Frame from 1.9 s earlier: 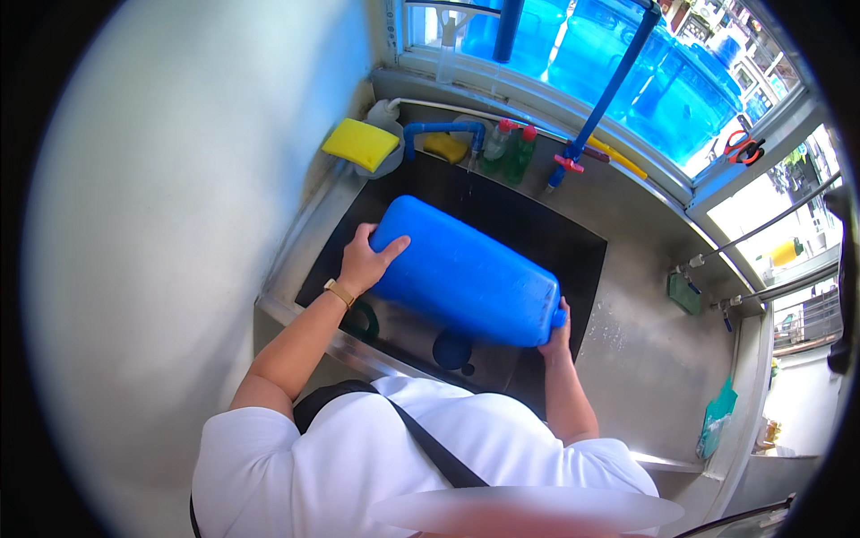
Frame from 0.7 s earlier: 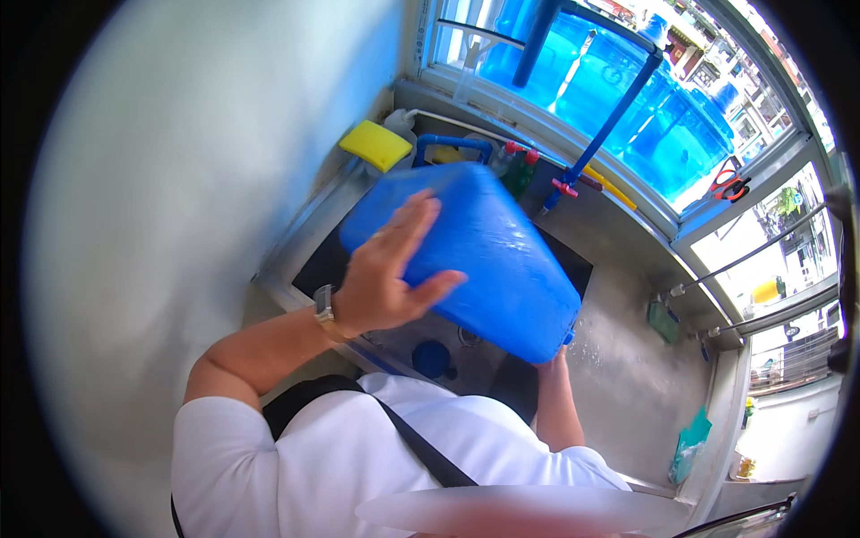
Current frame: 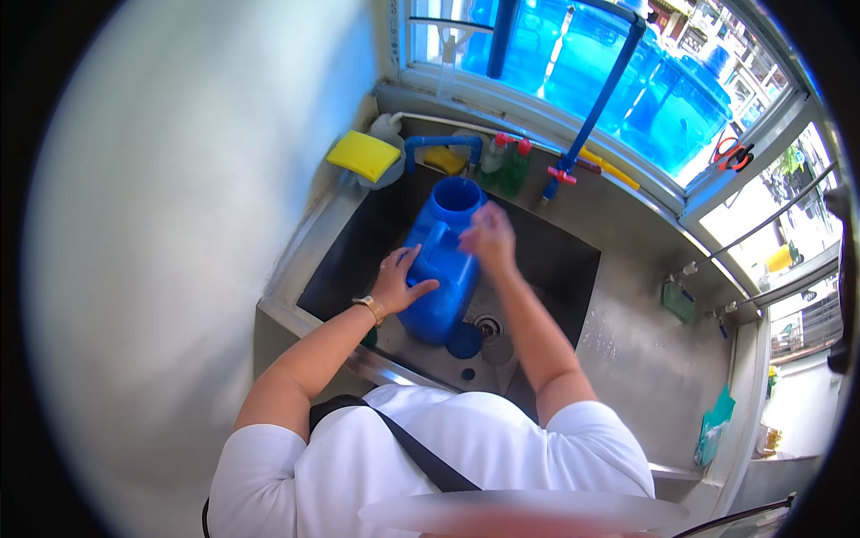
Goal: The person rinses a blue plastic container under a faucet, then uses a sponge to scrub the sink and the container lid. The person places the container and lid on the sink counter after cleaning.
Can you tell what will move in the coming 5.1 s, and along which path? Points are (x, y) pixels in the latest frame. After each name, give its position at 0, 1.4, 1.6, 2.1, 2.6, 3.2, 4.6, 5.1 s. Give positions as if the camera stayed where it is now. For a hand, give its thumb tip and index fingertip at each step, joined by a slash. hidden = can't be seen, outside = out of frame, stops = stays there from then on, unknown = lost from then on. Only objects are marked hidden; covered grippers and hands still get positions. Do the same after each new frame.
blue plastic water container: (442, 262) (452, 266) (452, 266) (455, 262) (451, 263) (478, 313) (460, 300) (505, 244)
left hand: (435, 286)/(416, 243) (433, 306)/(421, 259) (434, 308)/(420, 261) (436, 309)/(422, 263) (462, 314)/(444, 266) (372, 274)/(368, 280) (389, 255)/(389, 252) (395, 252)/(435, 266)
right hand: (477, 209)/(482, 203) (568, 165)/(552, 186) (568, 165)/(551, 186) (575, 166)/(552, 179) (502, 186)/(494, 220) (522, 287)/(521, 283) (556, 289)/(545, 279) (542, 357)/(559, 253)

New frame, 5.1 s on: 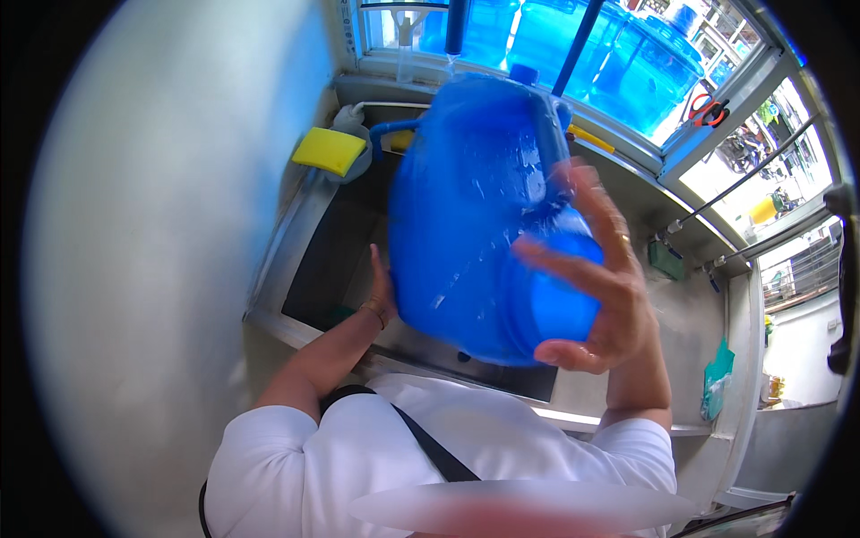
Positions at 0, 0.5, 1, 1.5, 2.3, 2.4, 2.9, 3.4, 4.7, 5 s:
blue plastic water container: (484, 222) (444, 251) (454, 266) (450, 252) (447, 240) (450, 236) (456, 224) (455, 221) (438, 251) (438, 242)
left hand: (373, 244)/(415, 253) (333, 231)/(366, 240) (359, 244)/(377, 260) (357, 227)/(355, 221) (310, 230)/(328, 228) (308, 232)/(327, 229) (283, 199)/(303, 190) (268, 202)/(298, 185) (312, 289)/(320, 285) (323, 279)/(339, 270)
right hand: (538, 337)/(543, 226) (533, 219)/(516, 247) (489, 197)/(492, 218) (566, 266)/(550, 257) (573, 271)/(555, 255) (586, 270)/(559, 254) (618, 262)/(580, 243) (594, 306)/(576, 284) (628, 264)/(602, 227) (612, 243)/(595, 221)

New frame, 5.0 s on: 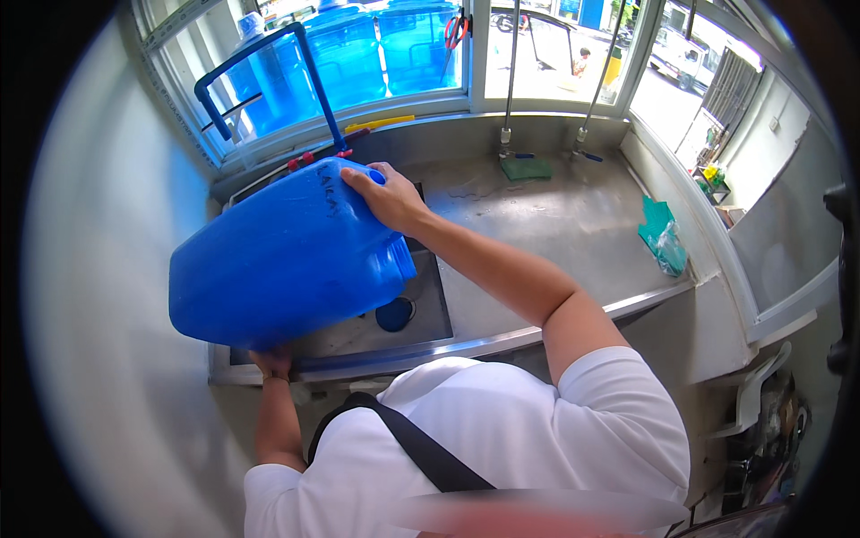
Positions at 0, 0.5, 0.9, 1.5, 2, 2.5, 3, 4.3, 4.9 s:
blue plastic water container: (289, 256) (284, 254) (293, 251) (302, 265) (348, 250) (350, 269) (317, 282) (350, 213) (327, 226)
left hand: (251, 331)/(259, 320) (255, 330)/(266, 317) (257, 329)/(268, 314) (248, 326)/(258, 313) (221, 291)/(232, 279) (225, 293)/(240, 285) (233, 318)/(249, 307) (215, 251)/(233, 244) (205, 260)/(219, 252)
right hand: (348, 172)/(371, 171) (314, 170)/(352, 165) unknown

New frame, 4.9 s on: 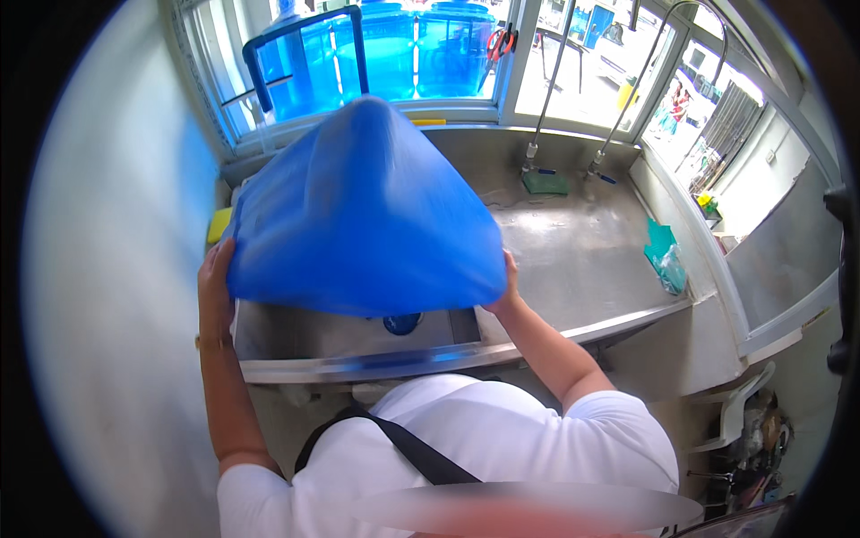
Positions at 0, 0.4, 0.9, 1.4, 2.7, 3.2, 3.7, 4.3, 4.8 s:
blue plastic water container: (365, 218) (361, 266) (317, 247) (341, 226) (441, 213) (663, 208) (675, 216) stops
left hand: (230, 239)/(241, 234) (221, 252)/(234, 245) (257, 308)/(272, 295) (205, 243)/(223, 245) (294, 249)/(311, 238) (615, 276)/(598, 252) (595, 250)/(593, 247) (640, 190)/(636, 178) (644, 187)/(642, 173)
right hand: (505, 248)/(474, 241) (498, 254)/(470, 246) (436, 157)/(428, 161) (474, 225)/(449, 224) (611, 163)/(589, 167) (706, 198)/(704, 164) (724, 199)/(721, 174) (730, 215)/(726, 180) (732, 219)/(728, 181)

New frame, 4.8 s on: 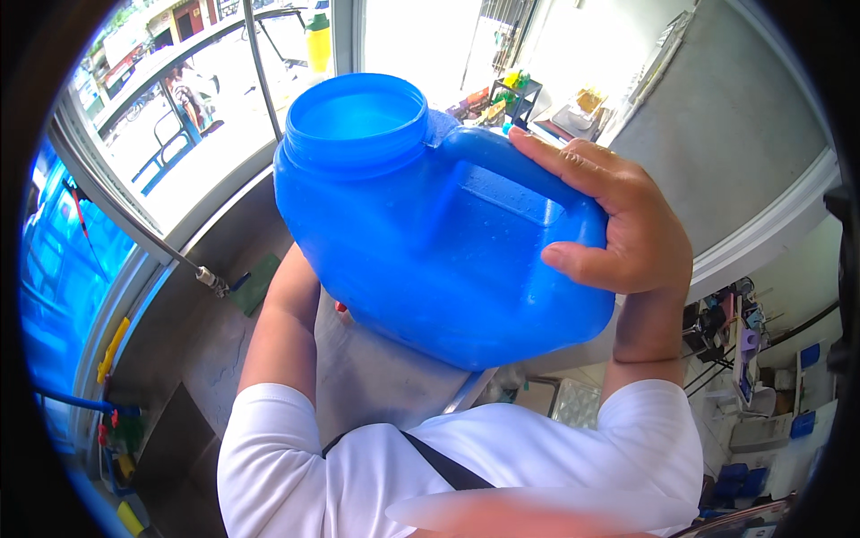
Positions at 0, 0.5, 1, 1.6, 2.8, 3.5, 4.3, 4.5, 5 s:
blue plastic water container: (435, 229) (437, 226) (436, 227) (436, 229) (432, 275) stops
green sponge cloth: (255, 284) (255, 284) (255, 284) (255, 284) (255, 284) (255, 284) (243, 300) (218, 353) (200, 505)
left hand: (392, 168)/(381, 146) (389, 168)/(379, 144) (386, 171)/(376, 145) (382, 174)/(373, 145) (326, 523)/(303, 511) outside outside outside (178, 520)/(182, 492)
right hand: (569, 257)/(525, 140) (566, 256)/(521, 140) (565, 257)/(521, 145) (561, 259)/(519, 143) (326, 449)/(307, 428) (270, 345)/(259, 321) (253, 295)/(248, 288) (226, 346)/(223, 339) (191, 482)/(191, 484)

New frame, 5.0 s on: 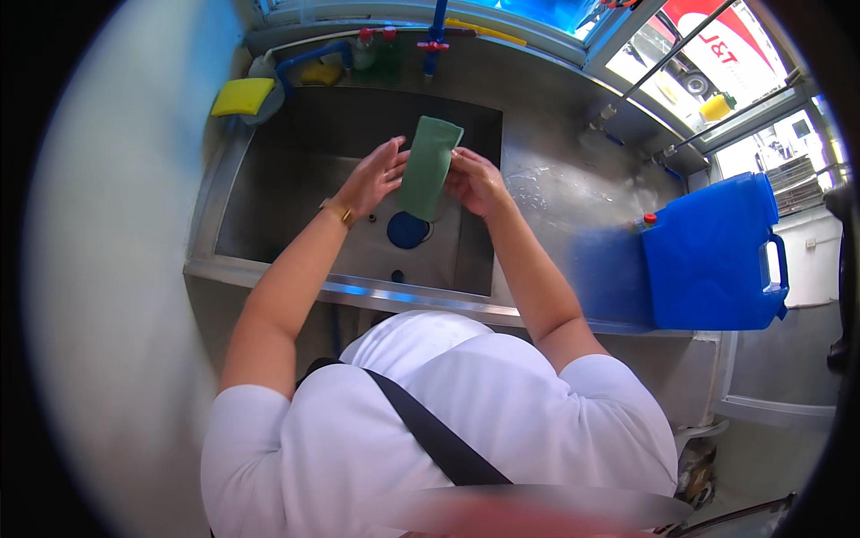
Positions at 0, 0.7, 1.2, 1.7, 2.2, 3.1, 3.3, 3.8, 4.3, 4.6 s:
green sponge cloth: (429, 167) (428, 221) (434, 229) hidden hidden (416, 218) (446, 247) (626, 288) (526, 268) (619, 198)
left hand: (392, 143)/(408, 142) (452, 168)/(448, 191) (452, 189)/(441, 211) (445, 196)/(430, 214) (432, 198)/(418, 214) (345, 220)/(336, 204) (339, 249)/(331, 235) (339, 258)/(333, 250) (333, 260)/(326, 256) (336, 263)/(330, 257)
right hand: (454, 150)/(443, 150) (407, 229)/(401, 221) (404, 241)/(411, 249) (397, 240)/(400, 235) (388, 245)/(391, 240) (416, 245)/(419, 213) (448, 263)/(446, 235) (620, 303)/(625, 288) (538, 297)/(534, 280) (613, 207)/(623, 199)

